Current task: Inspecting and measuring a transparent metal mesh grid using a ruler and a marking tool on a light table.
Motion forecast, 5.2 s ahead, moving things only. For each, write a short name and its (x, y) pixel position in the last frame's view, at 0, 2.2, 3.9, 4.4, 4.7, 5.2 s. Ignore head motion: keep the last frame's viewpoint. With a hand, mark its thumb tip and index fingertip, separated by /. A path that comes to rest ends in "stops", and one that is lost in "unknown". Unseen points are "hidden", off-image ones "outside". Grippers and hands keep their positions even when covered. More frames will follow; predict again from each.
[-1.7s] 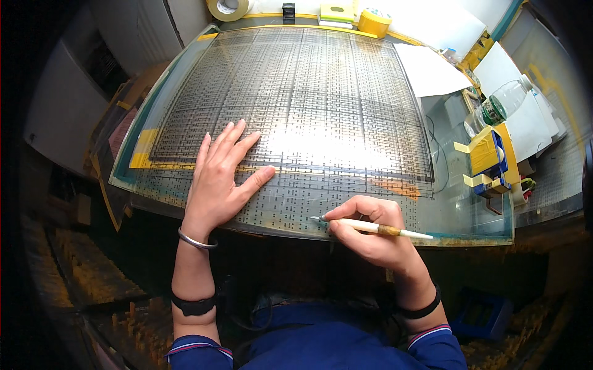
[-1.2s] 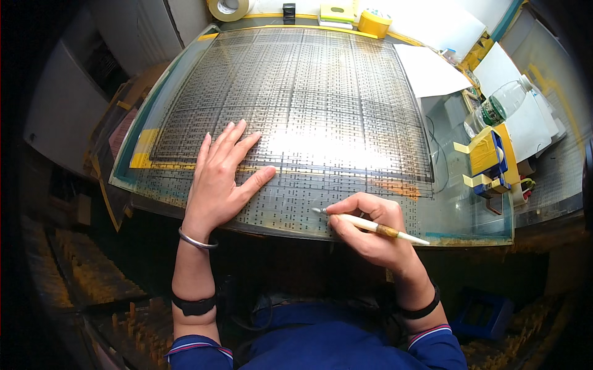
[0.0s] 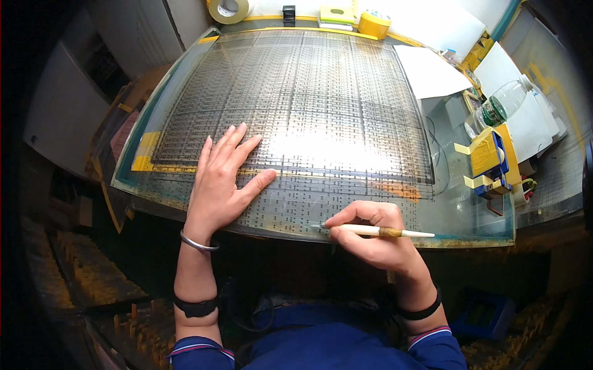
white pen-style craft knife: (372, 230) (397, 215) (435, 270) (452, 277) (407, 280) (374, 275)
right hand: (335, 225)/(331, 220) (363, 200)/(358, 188) (441, 271)/(400, 240) (422, 265)/(423, 277) (396, 276)/(403, 278) (363, 273)/(376, 279)

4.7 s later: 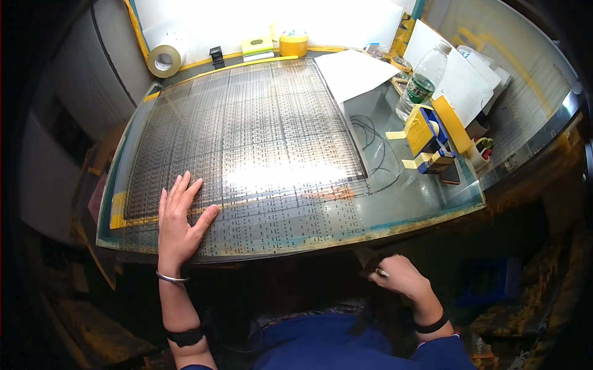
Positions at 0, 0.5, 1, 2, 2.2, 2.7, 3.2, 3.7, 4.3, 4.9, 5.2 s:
white pen-style craft knife: (382, 273) (350, 277) (412, 231) (371, 221) (374, 220) (374, 221) (375, 222) (388, 219) (363, 219) (346, 223) (347, 225)
transparent film sheet with black grid pattern: (251, 148) (251, 148) (251, 148) (251, 148) (251, 148) (251, 148) (251, 148) (239, 145) (255, 158) stops
right hand: (369, 272)/(378, 272) (337, 278)/(354, 281) (371, 228)/(372, 226) (338, 222)/(336, 216) (340, 220)/(337, 215) (340, 219)/(339, 214) (341, 219)/(339, 214) (353, 210)/(351, 206) (321, 216)/(320, 215) (309, 219)/(308, 214) (309, 220)/(309, 216)

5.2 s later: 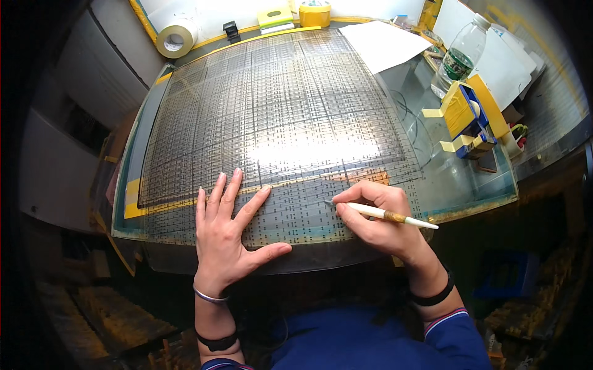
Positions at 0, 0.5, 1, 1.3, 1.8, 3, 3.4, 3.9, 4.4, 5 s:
white pen-style craft knife: (381, 214) (377, 214) (376, 215) (382, 217) (372, 225) (417, 220) (413, 211) (410, 216) stops
right hand: (340, 207)/(339, 202) (337, 209)/(335, 203) (337, 212)/(333, 207) (341, 221)/(336, 217) (337, 204)/(333, 193) (368, 212)/(365, 232) (373, 188)/(363, 202) (366, 194)/(362, 206) (365, 197)/(363, 206) (364, 199)/(362, 208)

